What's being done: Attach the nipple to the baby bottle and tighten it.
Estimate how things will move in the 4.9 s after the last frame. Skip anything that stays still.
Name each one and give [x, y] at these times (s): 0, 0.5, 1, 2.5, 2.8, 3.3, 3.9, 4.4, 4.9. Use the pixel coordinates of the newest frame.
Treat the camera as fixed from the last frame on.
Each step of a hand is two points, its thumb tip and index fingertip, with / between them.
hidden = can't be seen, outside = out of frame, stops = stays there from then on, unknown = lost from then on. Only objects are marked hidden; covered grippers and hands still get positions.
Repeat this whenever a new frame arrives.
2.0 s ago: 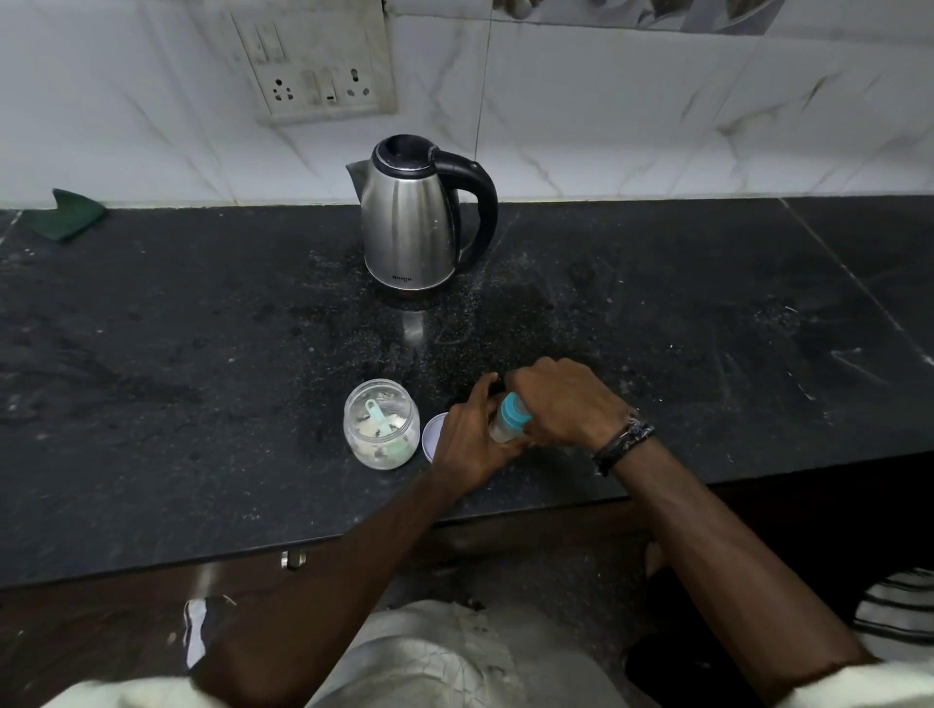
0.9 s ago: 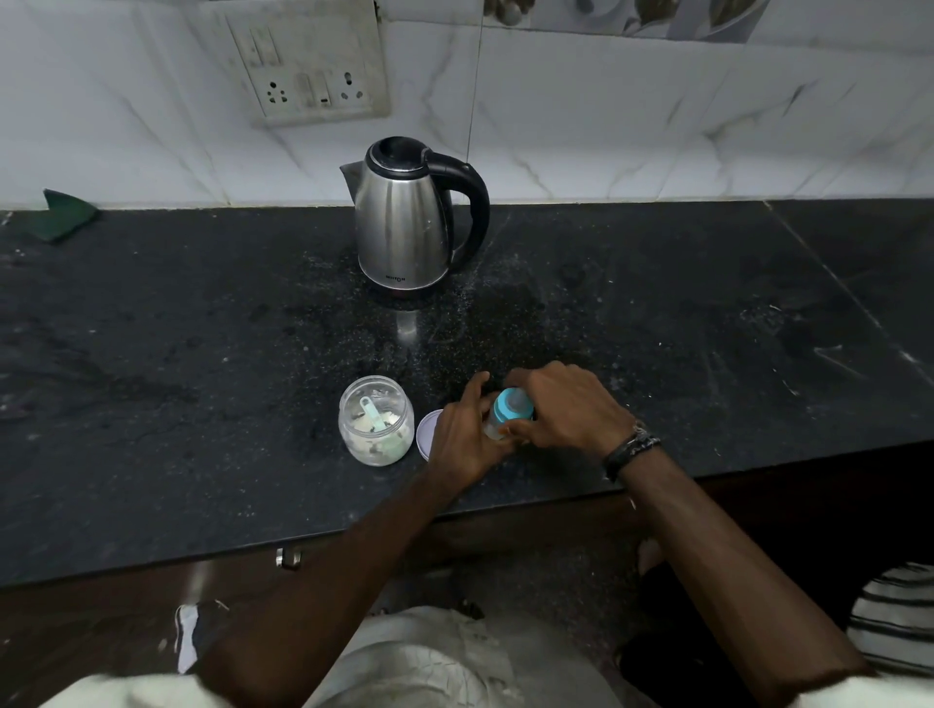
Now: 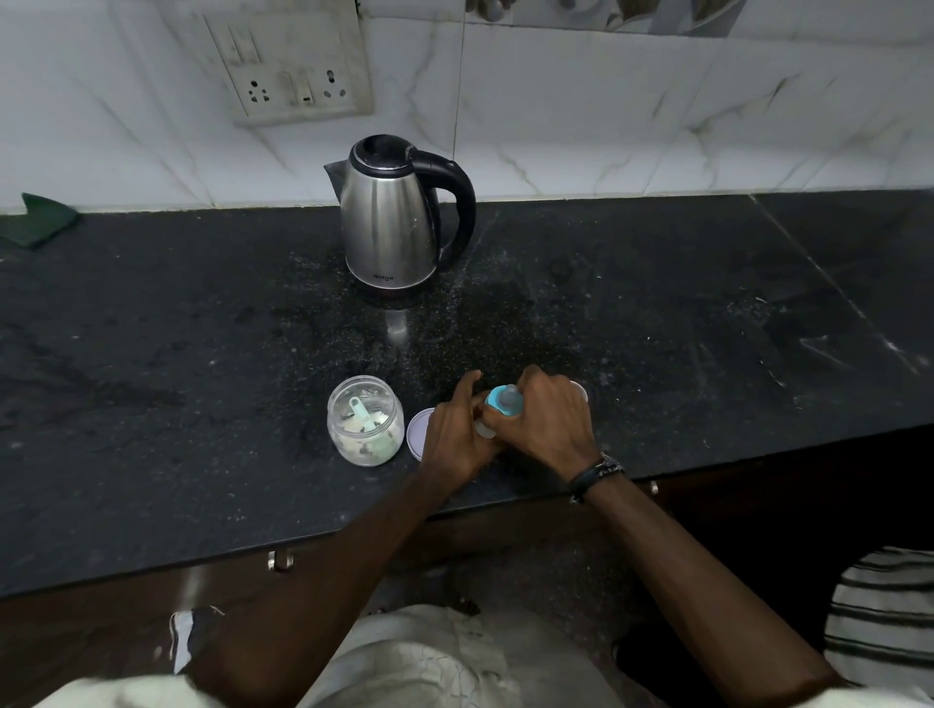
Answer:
bottle nipple with teal ring: [505, 400] [504, 403] [503, 401] [493, 405] [495, 400] [504, 419] [494, 410] [531, 384] [522, 395]
left hand: [508, 435]/[473, 373] [520, 437]/[473, 373] [514, 435]/[472, 373] [516, 430]/[491, 380] [515, 434]/[483, 379] [524, 430]/[488, 390] [513, 441]/[491, 391] [518, 441]/[484, 386] [518, 439]/[484, 386]
right hand: [482, 404]/[524, 395] [525, 421]/[532, 375] [484, 414]/[513, 391] [481, 403]/[483, 374] [474, 396]/[507, 384] [502, 421]/[483, 410] [497, 411]/[495, 389] [530, 402]/[526, 363] [519, 412]/[515, 369]

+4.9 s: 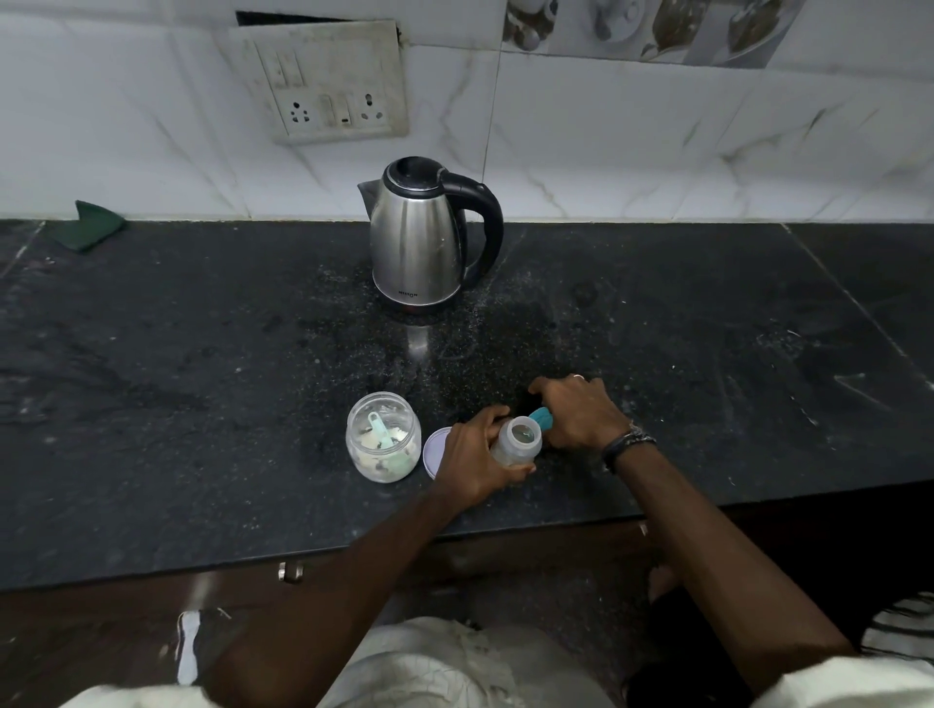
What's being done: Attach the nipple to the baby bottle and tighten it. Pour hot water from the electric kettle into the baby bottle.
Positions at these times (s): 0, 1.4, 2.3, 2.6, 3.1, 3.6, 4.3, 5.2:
steel electric kettle with black handle: [417, 235] [424, 241] [571, 299] [586, 328] [599, 336] [607, 348] stops
right hand: [537, 436]/[535, 392] [486, 186]/[479, 218] [644, 195]/[633, 217] [637, 221]/[629, 242] [630, 233]/[630, 254] [619, 253]/[646, 268] [621, 253]/[642, 271] [621, 254]/[650, 269]

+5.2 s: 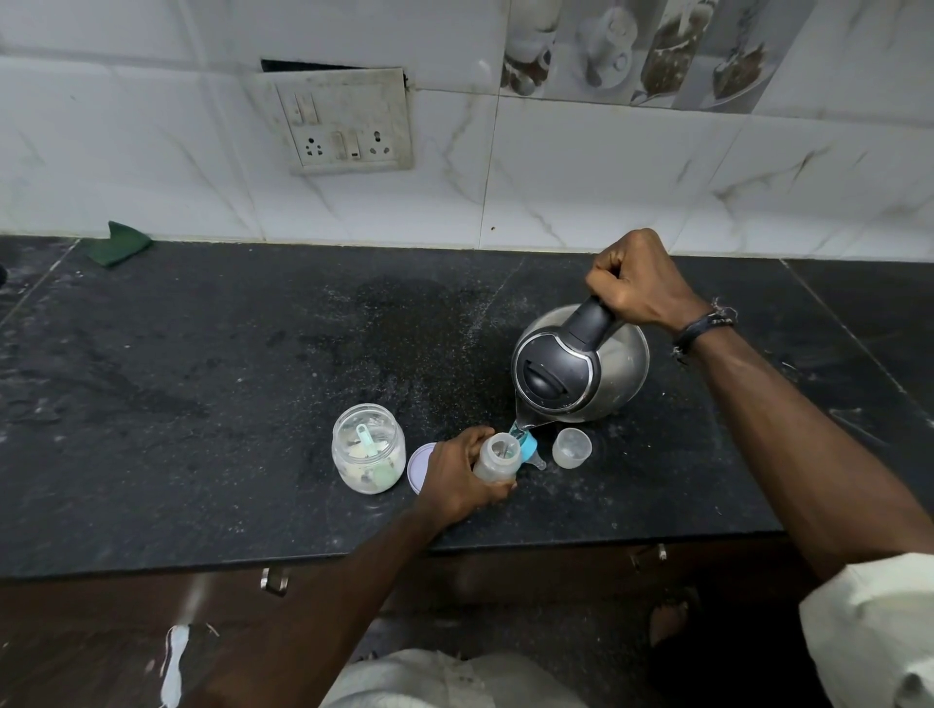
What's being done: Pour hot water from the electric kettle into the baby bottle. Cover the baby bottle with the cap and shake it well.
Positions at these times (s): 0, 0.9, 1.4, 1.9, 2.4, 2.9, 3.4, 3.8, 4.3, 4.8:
bottle nipple with teal ring: [527, 448] [527, 448] [527, 448] [527, 448] [527, 448] [527, 448] [527, 448] [526, 440] [528, 413] [504, 440]
steel electric kettle with black handle: [578, 365] [576, 364] [569, 354] [485, 299] [427, 278] stops
right hand: [595, 279]/[623, 294] [596, 278]/[620, 296] [605, 260]/[610, 284] [558, 230]/[562, 249] [504, 231]/[496, 252] [504, 228]/[492, 246] [534, 382]/[519, 372] [529, 462]/[517, 420] [526, 431]/[518, 386] [510, 455]/[494, 427]

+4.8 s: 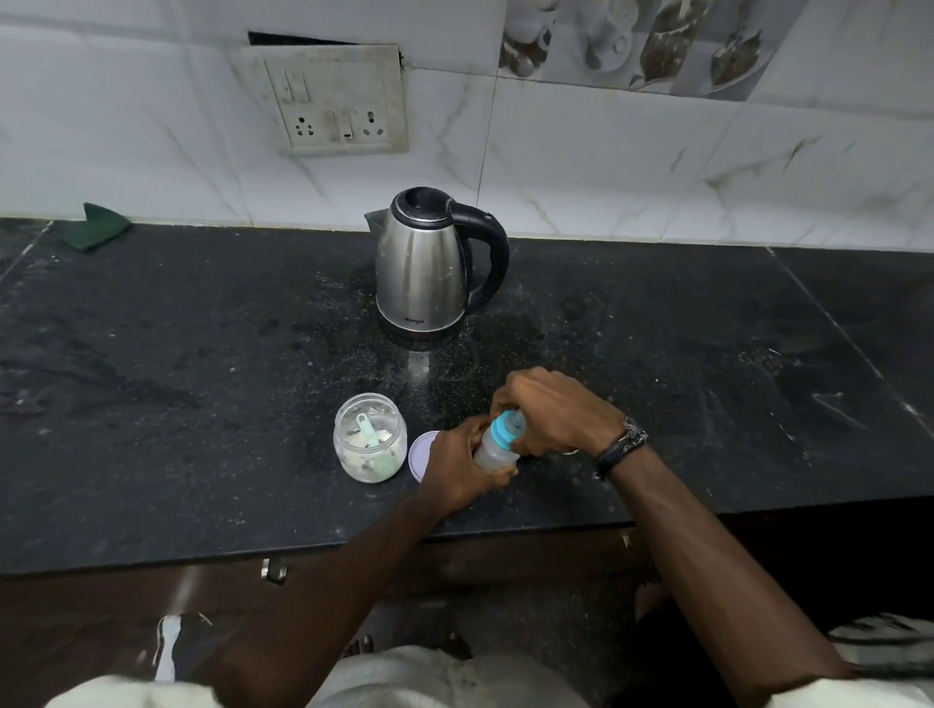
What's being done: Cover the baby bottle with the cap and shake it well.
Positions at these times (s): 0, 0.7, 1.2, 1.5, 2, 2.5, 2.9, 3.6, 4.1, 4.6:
clear plastic bottle cap: [573, 433] [573, 433] [573, 433] [573, 433] [571, 433] [570, 433] [569, 434] [518, 409] [508, 431] [507, 432]
right hand: [514, 443]/[497, 416] [463, 402]/[534, 428] [483, 425]/[514, 414] [483, 406]/[522, 412] [486, 436]/[522, 424] [491, 417]/[535, 452] [558, 453]/[582, 420] [510, 436]/[511, 387] [511, 451]/[494, 417] [502, 465]/[492, 406]

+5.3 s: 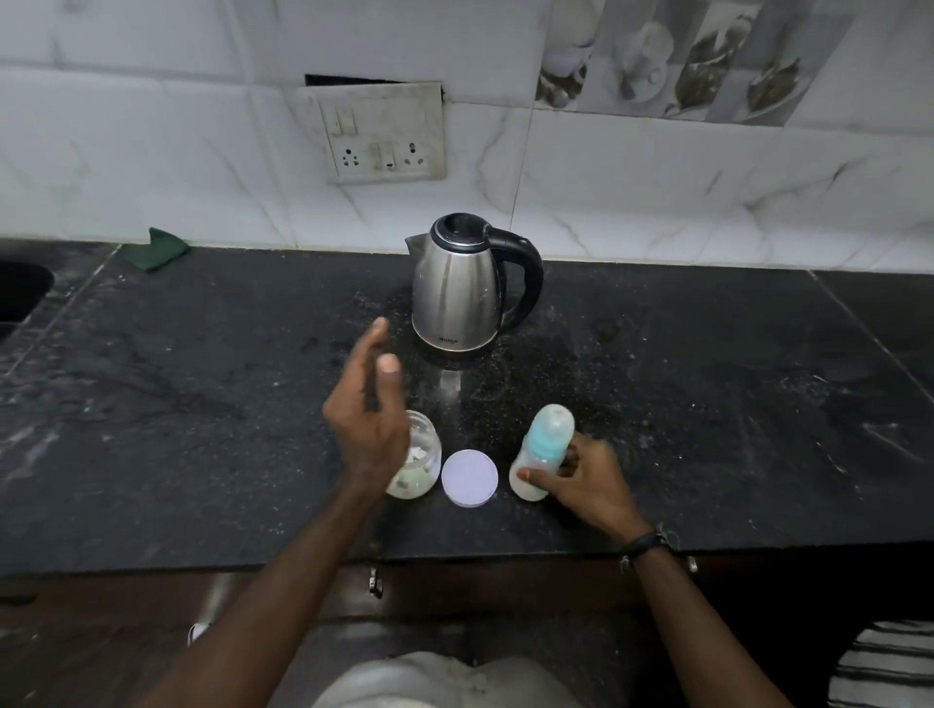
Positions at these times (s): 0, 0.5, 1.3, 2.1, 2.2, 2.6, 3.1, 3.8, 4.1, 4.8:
clear plastic baby bottle: [536, 469] [546, 414] [523, 422] [532, 429] [524, 417] [540, 426] [560, 407] [561, 398] [550, 400] [539, 415]
bottle nipple with teal ring: [547, 441] [566, 380] [544, 377] [537, 387] [546, 376] [546, 380] [567, 365] [567, 361] [567, 361] [556, 375]
clear plastic bottle cap: [553, 425] [574, 364] [552, 359] [539, 366] [553, 358] [548, 359] [570, 345] [568, 340] [574, 343] [563, 356]
left hand: [388, 356]/[379, 330] [329, 455]/[326, 446] [333, 465]/[331, 445] stops
right hand: [524, 479]/[536, 438] [532, 423]/[555, 397] [514, 426]/[527, 402] [507, 412]/[533, 405] [509, 420]/[532, 406] [520, 419]/[538, 401] [536, 400]/[560, 381] [538, 395]/[559, 376] [545, 409]/[556, 382] [527, 414]/[547, 395]

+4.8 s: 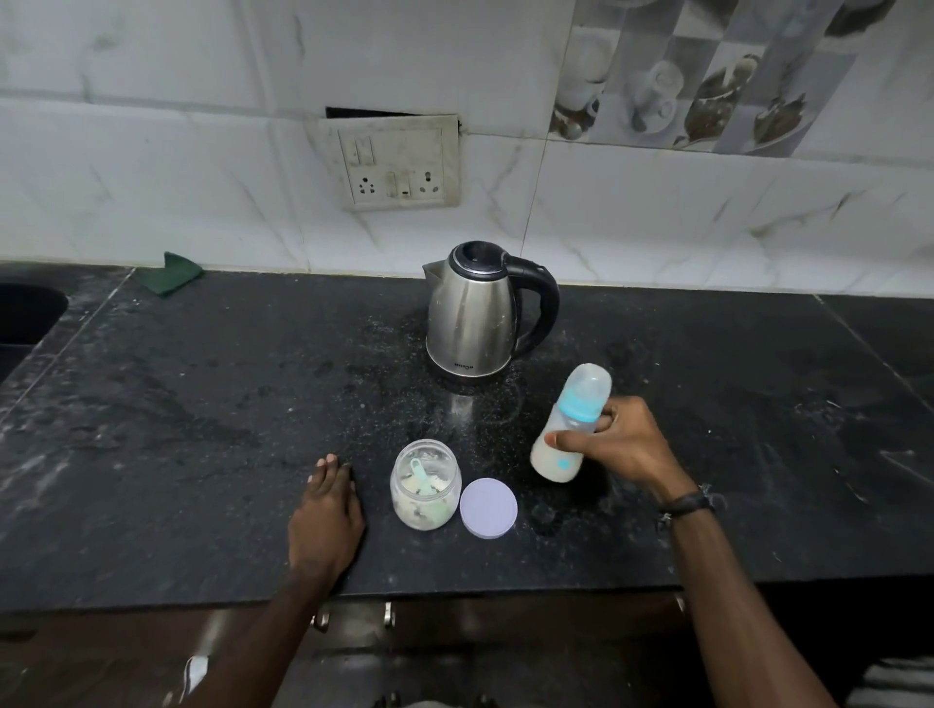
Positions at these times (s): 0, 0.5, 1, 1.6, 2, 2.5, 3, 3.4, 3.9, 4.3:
clear plastic baby bottle: [562, 445] [569, 444] [574, 455] [557, 451] [556, 461] [553, 459] [572, 454] [585, 456] [585, 462] [581, 463]
right hand: [550, 445]/[569, 425] [552, 436]/[577, 421] [548, 436]/[577, 424] [540, 445]/[569, 433] [540, 461]/[561, 442] [537, 461]/[558, 442] [555, 456]/[573, 433] [560, 453]/[581, 431] [565, 459]/[582, 440] [555, 451]/[577, 437]

